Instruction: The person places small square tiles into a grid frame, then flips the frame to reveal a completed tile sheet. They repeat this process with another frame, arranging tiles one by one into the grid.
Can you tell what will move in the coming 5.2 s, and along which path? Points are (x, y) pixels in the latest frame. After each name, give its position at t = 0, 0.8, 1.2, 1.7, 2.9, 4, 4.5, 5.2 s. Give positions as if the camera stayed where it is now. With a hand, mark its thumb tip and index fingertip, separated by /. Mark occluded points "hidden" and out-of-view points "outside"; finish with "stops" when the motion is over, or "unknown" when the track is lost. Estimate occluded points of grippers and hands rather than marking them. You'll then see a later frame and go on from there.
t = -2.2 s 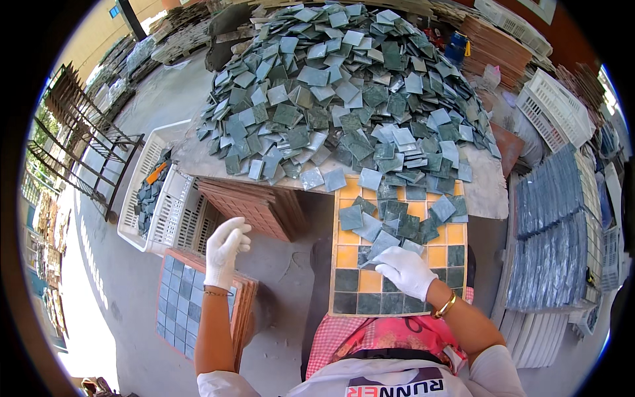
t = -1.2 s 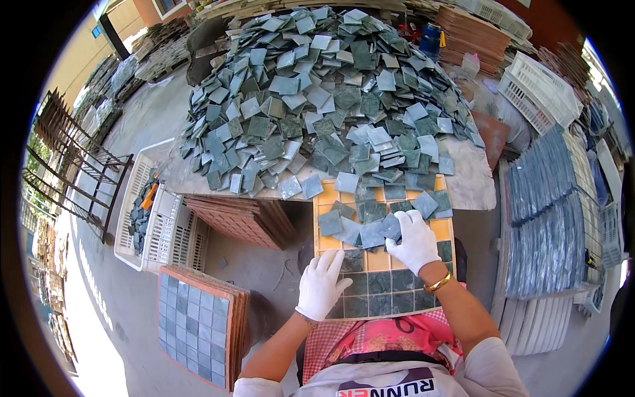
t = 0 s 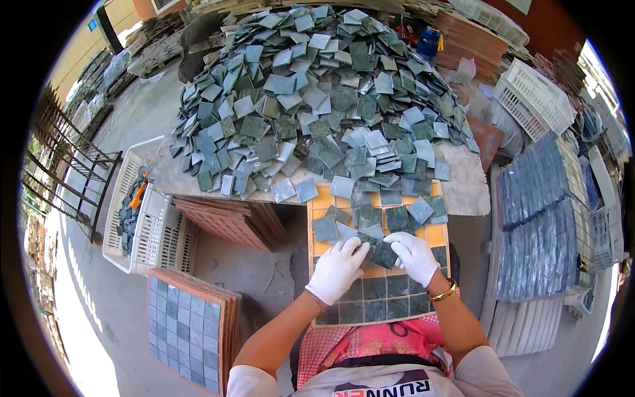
dark green square tile: hidden (387, 245) (387, 245) (387, 245) (387, 245) (398, 224) (401, 227) (403, 242)
blue-gray square tile: (421, 210) (421, 210) (421, 210) (421, 210) (421, 210) (429, 217) (428, 238) (431, 236)
left hand: (359, 270)/(366, 247) (349, 279)/(337, 254) (342, 283)/(347, 262) (367, 283)/(370, 267) (388, 279)/(387, 257) (406, 239)/(403, 208) (408, 240)/(409, 213) (400, 258)/(404, 232)
right hand: (393, 246)/(384, 243) (379, 272)/(375, 265) (372, 285)/(375, 265) (403, 256)/(409, 231) (412, 270)/(415, 258) (435, 221)/(429, 217) (430, 250)/(427, 232) (435, 233)/(427, 202)

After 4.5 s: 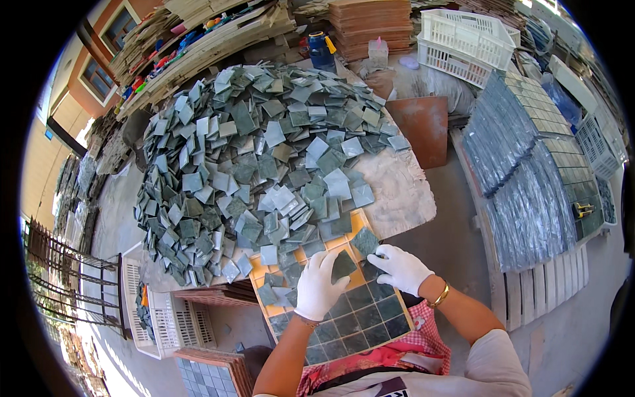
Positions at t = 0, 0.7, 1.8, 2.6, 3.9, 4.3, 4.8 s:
dark green square tile: (342, 265) (352, 277) (343, 278) (351, 280) hidden hidden hidden
dark green square tile: hidden hidden hidden hidden (319, 283) (349, 251) (348, 255)
left hand: (349, 279)/(339, 254) (352, 293)/(346, 270) (347, 296)/(332, 278) (332, 300)/(321, 285) (314, 311)/(313, 307) (315, 303)/(302, 284) (308, 292)/(306, 282)
right hand: (380, 277)/(373, 260) (381, 258)/(359, 232) (369, 251)/(364, 227) (377, 255)/(377, 247) (328, 294)/(322, 267) (358, 258)/(348, 240) (351, 267)/(342, 252)

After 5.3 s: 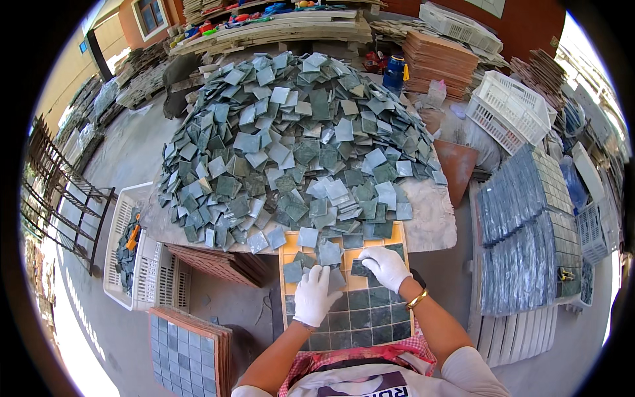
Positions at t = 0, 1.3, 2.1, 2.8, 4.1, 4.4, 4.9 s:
light blue square tile: (329, 253) (329, 253) (329, 253) (331, 254) (315, 278) stops
left hand: (335, 291)/(327, 269) (336, 296)/(328, 276) (338, 293)/(333, 276) (334, 271)/(323, 240) (315, 291)/(312, 273) (319, 293)/(313, 274) (285, 293)/(282, 283)
right hand: (361, 263)/(360, 260) (368, 277)/(366, 248) (364, 267)/(360, 251) (354, 271)/(355, 255) (344, 286)/(345, 273) (343, 289)/(347, 275) (355, 277)/(357, 263)

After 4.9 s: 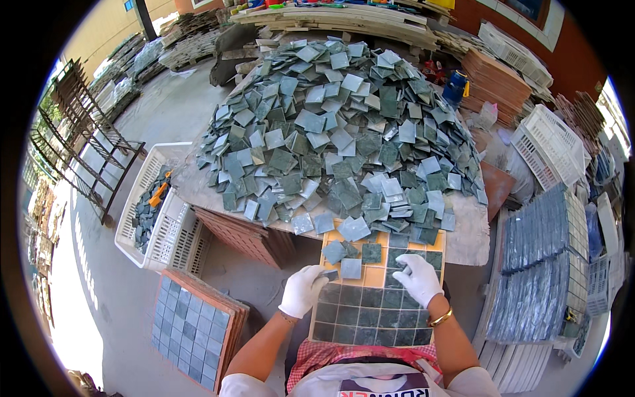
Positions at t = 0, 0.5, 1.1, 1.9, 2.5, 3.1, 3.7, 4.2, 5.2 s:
gray-green square tile: (333, 252) (333, 252) (333, 252) (333, 252) (333, 252) (333, 252) (315, 256) (301, 259) hidden
mottled green square tile: (348, 249) (348, 249) (348, 249) (348, 249) (348, 249) (350, 247) (367, 251) hidden hidden
left hand: (322, 279)/(320, 268) (237, 249)/(231, 232) (352, 285)/(351, 264) (352, 274)/(355, 266) (353, 288)/(353, 267) (351, 288)/(354, 269) (338, 265)/(325, 242) (306, 271)/(292, 250) (335, 265)/(335, 238)
right hand: (395, 277)/(399, 263) (407, 277)/(416, 254) (374, 291)/(378, 269) (373, 263)/(376, 241) (377, 266)/(376, 252) (355, 249)/(359, 241) (376, 247)/(372, 241) (338, 266)/(337, 260) (364, 279)/(368, 272)

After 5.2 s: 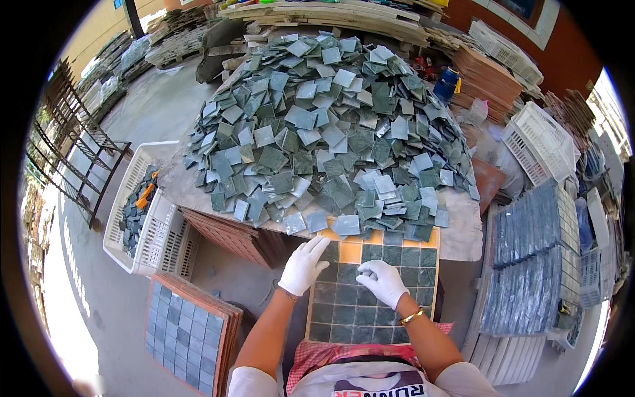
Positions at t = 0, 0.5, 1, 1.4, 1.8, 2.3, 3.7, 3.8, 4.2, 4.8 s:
left hand: (327, 265)/(326, 238) (334, 260)/(332, 238) (336, 271)/(330, 248) (345, 285)/(335, 257) (368, 301)/(366, 269) (381, 298)/(380, 267) (375, 189)/(375, 164) (364, 181)/(359, 158) (382, 241)/(384, 229) (376, 265)/(374, 250)
right hand: (357, 278)/(361, 271) (351, 234)/(348, 216) (357, 247)/(355, 239) (355, 259)/(354, 246) (385, 263)/(383, 255) (387, 262)/(385, 255) (410, 190)/(417, 177) (420, 192)/(425, 183) (404, 243)/(406, 227) (433, 238)/(435, 230)

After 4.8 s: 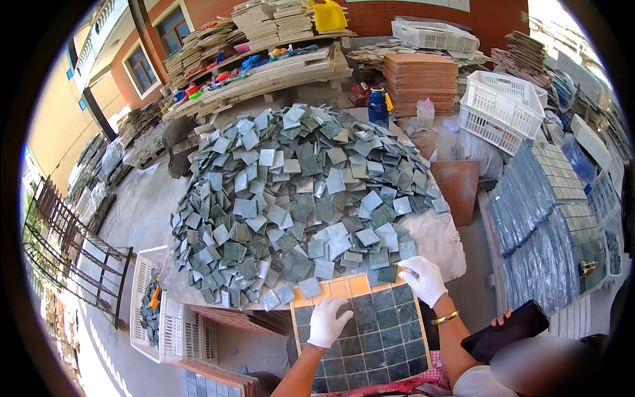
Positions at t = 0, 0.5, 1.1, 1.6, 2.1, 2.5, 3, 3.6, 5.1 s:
blue-gray square tile: (376, 277) (376, 277) (376, 277) (376, 275) (377, 280) (377, 281) (378, 277) (360, 283) hidden
left hand: (355, 315)/(348, 302) (348, 318)/(335, 301) (263, 311)/(248, 296) (375, 290)/(366, 270) (367, 285)/(363, 277) (371, 285)/(366, 270) (377, 289)/(374, 280) (346, 331)/(344, 325) (327, 301)/(317, 286)
right hand: (401, 274)/(401, 265) (414, 280)/(414, 272) (392, 280)/(394, 262) (403, 279)/(398, 263) (394, 284)/(393, 274) (396, 276)/(396, 263) (386, 268)/(386, 244) (369, 287)/(362, 272) (348, 284)/(346, 268)

